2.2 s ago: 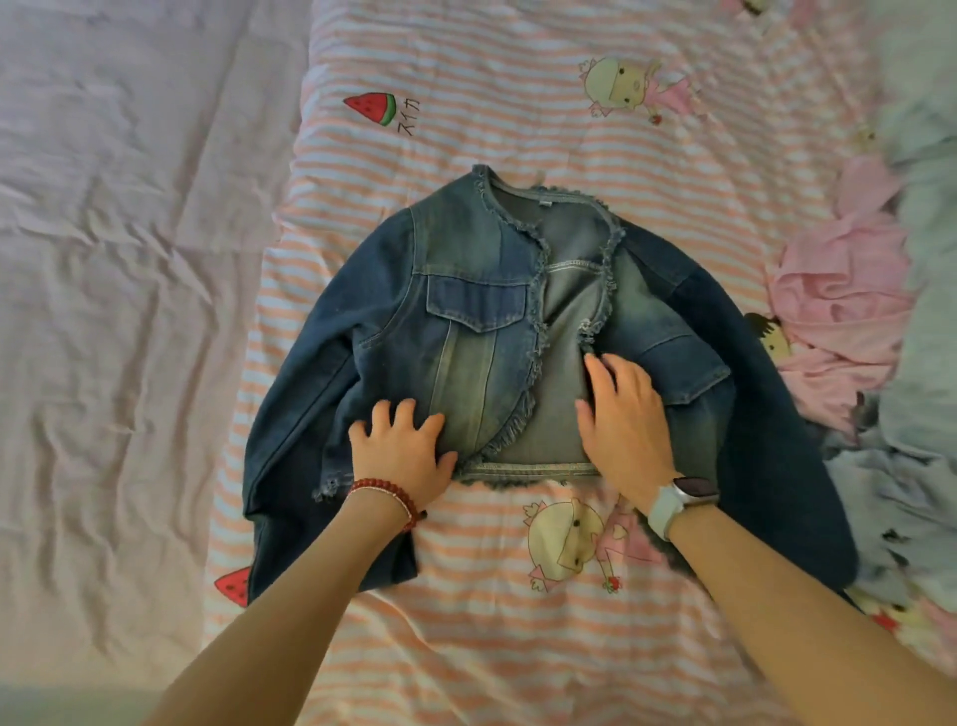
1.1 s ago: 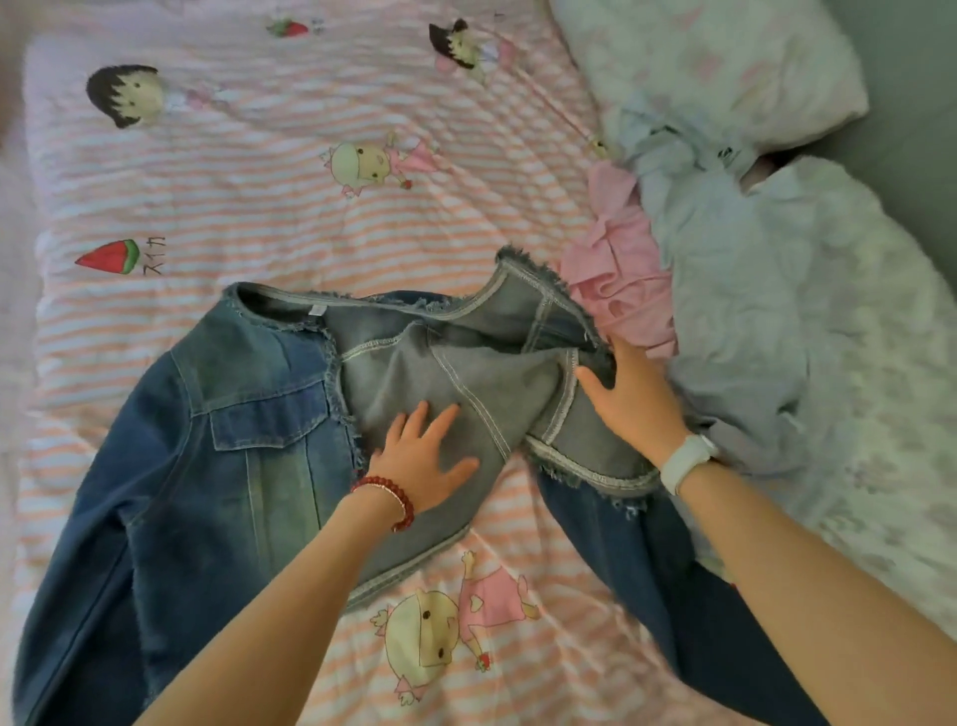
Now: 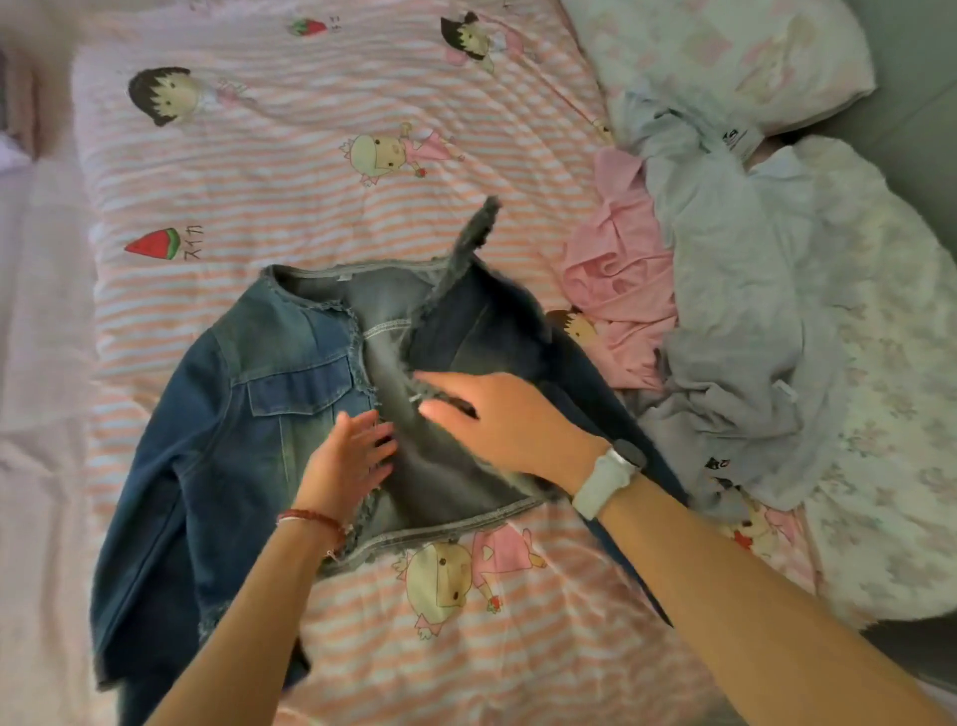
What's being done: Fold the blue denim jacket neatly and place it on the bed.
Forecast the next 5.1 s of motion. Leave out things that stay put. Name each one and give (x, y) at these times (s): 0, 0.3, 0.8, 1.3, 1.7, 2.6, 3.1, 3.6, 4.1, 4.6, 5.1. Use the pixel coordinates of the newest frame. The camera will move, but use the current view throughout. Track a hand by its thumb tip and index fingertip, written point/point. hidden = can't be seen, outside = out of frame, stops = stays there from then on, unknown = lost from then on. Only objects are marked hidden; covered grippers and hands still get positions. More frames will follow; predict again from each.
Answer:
blue denim jacket: (389, 412) (369, 412) (353, 410) (358, 406) (355, 403) (364, 402) (353, 414) (351, 422) (352, 414) (356, 416) (377, 410)
left hand: (370, 420)/(398, 417) (358, 430)/(358, 443) (322, 426)/(321, 436) (351, 354)/(338, 361) (316, 315)/(313, 316) (475, 343)/(464, 312) (464, 465)/(456, 414) (436, 479)/(424, 419) (360, 447)/(345, 429) (402, 373)/(378, 340) (477, 368)/(455, 321)
right hand: (440, 385)/(433, 363) (451, 387)/(440, 364) (425, 295)/(435, 304) (427, 291)/(431, 276) (468, 365)/(473, 335) (585, 419)/(588, 404) (545, 494)/(547, 481) (577, 533)/(568, 524) (548, 504)/(541, 531) (511, 333)/(528, 313) (542, 291)/(554, 292)

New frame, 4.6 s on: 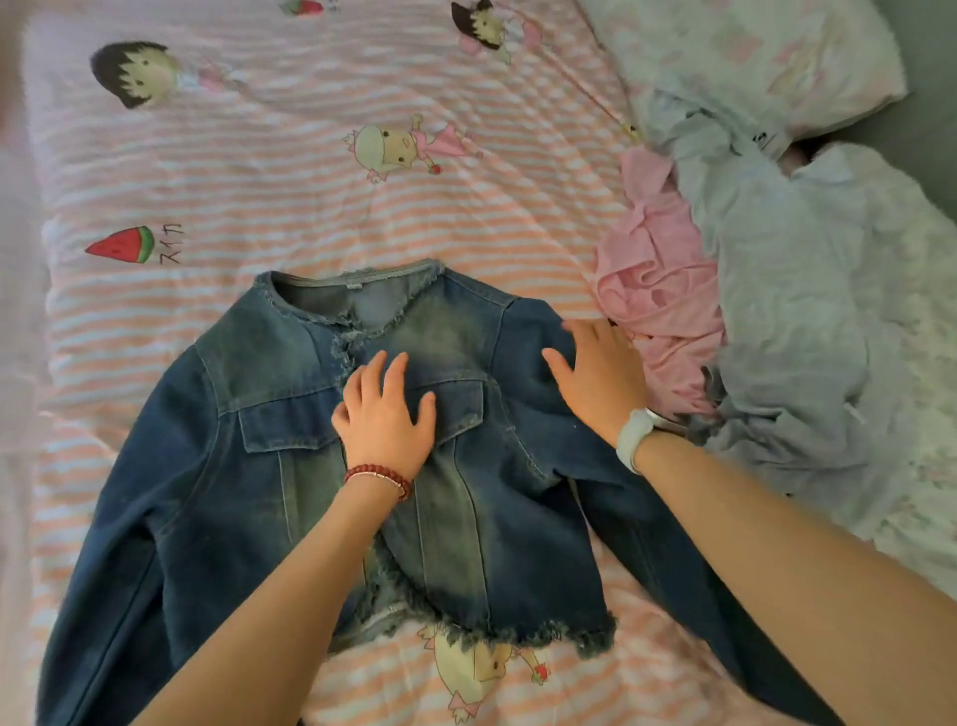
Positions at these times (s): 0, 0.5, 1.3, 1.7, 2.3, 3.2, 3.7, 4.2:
blue denim jacket: (374, 449) (395, 439) (416, 441) (466, 454) (312, 527) (334, 462) (375, 440) (358, 445)
left hand: (427, 398)/(396, 358) (510, 390)/(480, 335) (621, 474)/(615, 428) (601, 437)/(590, 415) (140, 464)/(194, 464) (203, 441)/(227, 456) (318, 381)/(314, 385) (273, 413)/(231, 395)
right hand: (552, 351)/(568, 328) (575, 301)/(586, 302) (730, 542)/(752, 532) (873, 489)/(867, 495) (294, 466)/(256, 436) (420, 460)/(406, 443) (526, 494)/(509, 477) (466, 491)/(462, 462)

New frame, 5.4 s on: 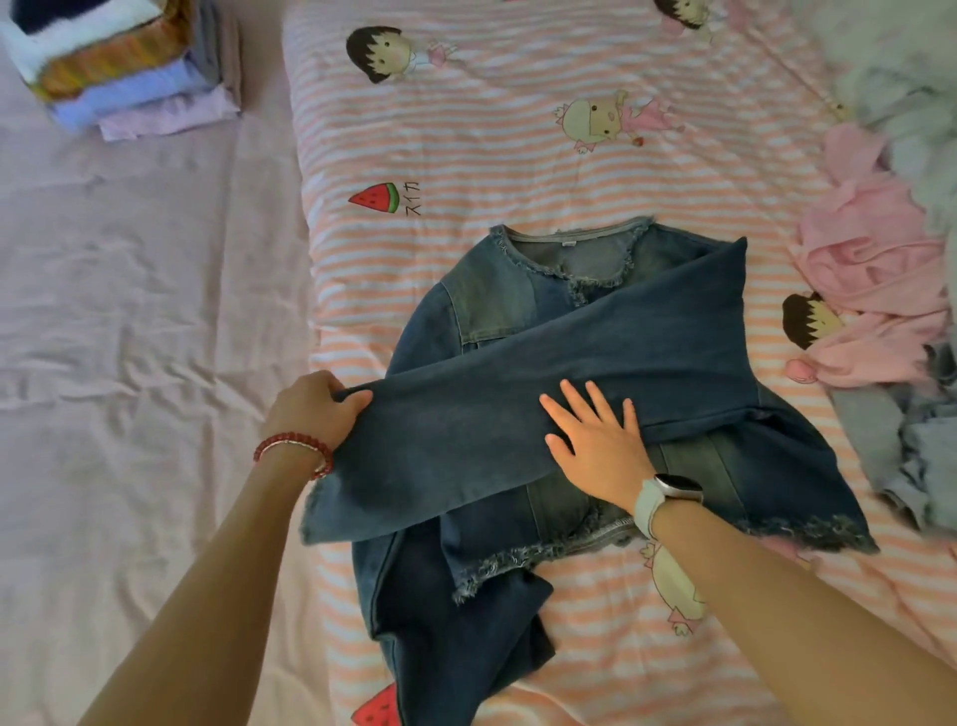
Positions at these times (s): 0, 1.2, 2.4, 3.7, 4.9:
left hand: (364, 388)/(347, 405) (489, 340)/(477, 338) (289, 472)/(288, 474) (403, 499)/(408, 488) (150, 560)/(130, 575)
right hand: (548, 430)/(542, 389) (621, 317)/(620, 330) (483, 541)/(469, 504) (465, 471)/(472, 464) (374, 454)/(366, 425)

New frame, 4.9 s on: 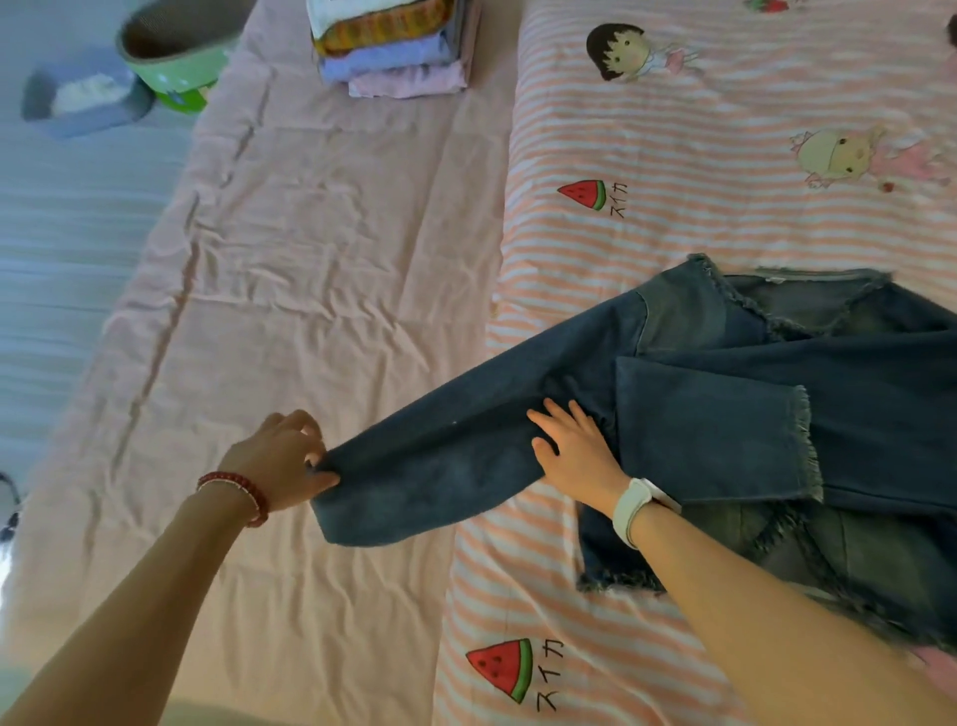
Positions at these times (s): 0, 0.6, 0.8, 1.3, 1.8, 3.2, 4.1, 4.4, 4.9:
blue denim jacket: (770, 434) (781, 443) (766, 442) (783, 446) (832, 445) (789, 438) stops
left hand: (344, 462)/(325, 469) (556, 387)/(575, 391) (527, 399)/(516, 348) (583, 361)/(584, 367) (892, 356)/(876, 307) (645, 327)/(639, 290) (790, 410)/(759, 407) (783, 435)/(765, 398) (845, 498)/(855, 461)
right hand: (536, 433)/(528, 404) (702, 463)/(652, 464) (684, 488)/(700, 459) (721, 517)/(713, 512) outside (857, 484)/(861, 429) outside/(904, 463) (952, 505)/(929, 463) (929, 469)/(922, 431)

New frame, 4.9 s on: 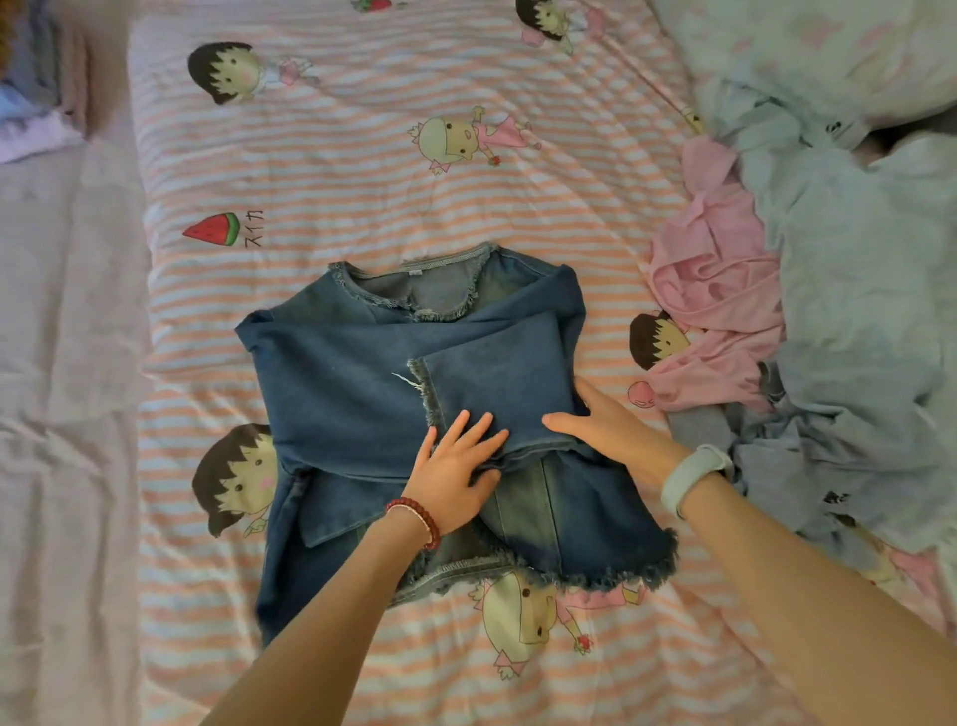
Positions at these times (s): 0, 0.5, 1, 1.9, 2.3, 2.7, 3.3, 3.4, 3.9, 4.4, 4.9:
blue denim jacket: (441, 422) (334, 439) (335, 439) (335, 443) (349, 450) (355, 449) (360, 449) (359, 447) (361, 452) (352, 463) (340, 517)
left hand: (497, 460)/(505, 420) (239, 441)/(287, 453) (233, 481)/(256, 474) (248, 531)/(257, 556) (249, 551)/(240, 542) (315, 410)/(295, 373) (403, 442)/(386, 394) (403, 449)/(387, 407) (400, 449)/(385, 407) (389, 456)/(378, 417) (136, 476)/(125, 445)
right hand: (538, 413)/(543, 376) (306, 475)/(295, 437) (353, 465)/(351, 399) (446, 512)/(454, 511) (482, 516)/(479, 496) (373, 438)/(369, 393) (359, 295)/(389, 288) (342, 279)/(361, 280) (319, 291)/(351, 292) (341, 322)/(344, 329) (392, 526)/(354, 498)

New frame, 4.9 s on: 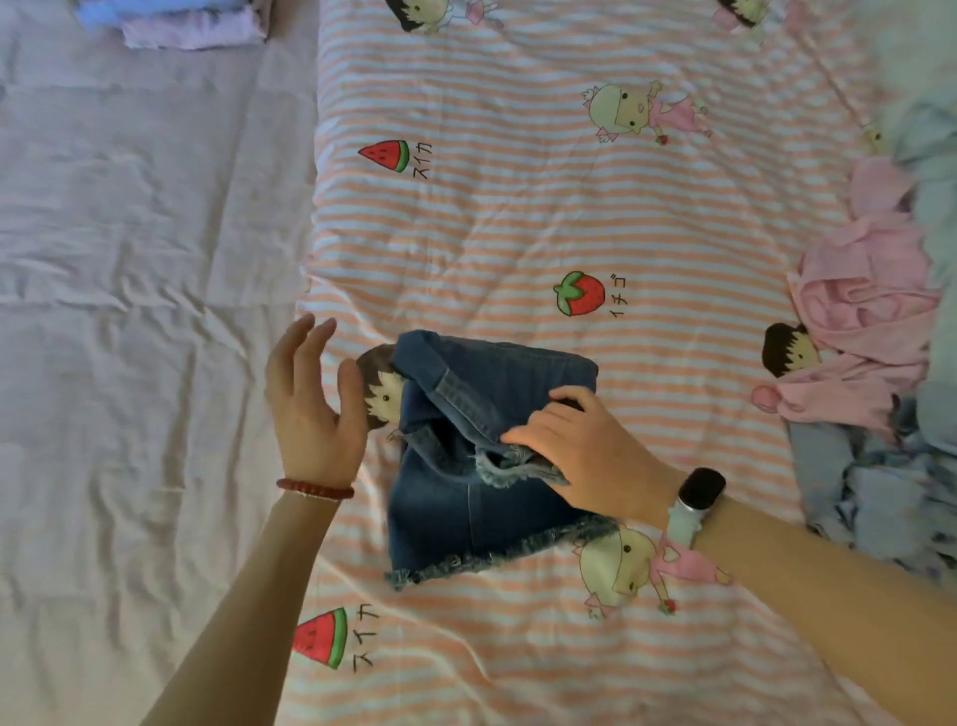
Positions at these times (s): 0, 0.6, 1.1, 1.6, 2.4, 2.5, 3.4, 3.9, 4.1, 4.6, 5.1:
blue denim jacket: (493, 442) (509, 484) (498, 480) (496, 475) (529, 513) (509, 571) outside outside outside outside outside
left hand: (353, 362)/(338, 333) (475, 544)/(467, 448) (483, 549)/(466, 432) (469, 461)/(464, 423) (477, 492)/(431, 464) (440, 532)/(395, 513) outside outside outside outside outside
right hand: (537, 461)/(511, 428) (554, 567)/(528, 536) (515, 485)/(508, 431) (514, 467)/(510, 421) (588, 463)/(585, 428) (577, 500)/(568, 450) outside outside outside outside outside

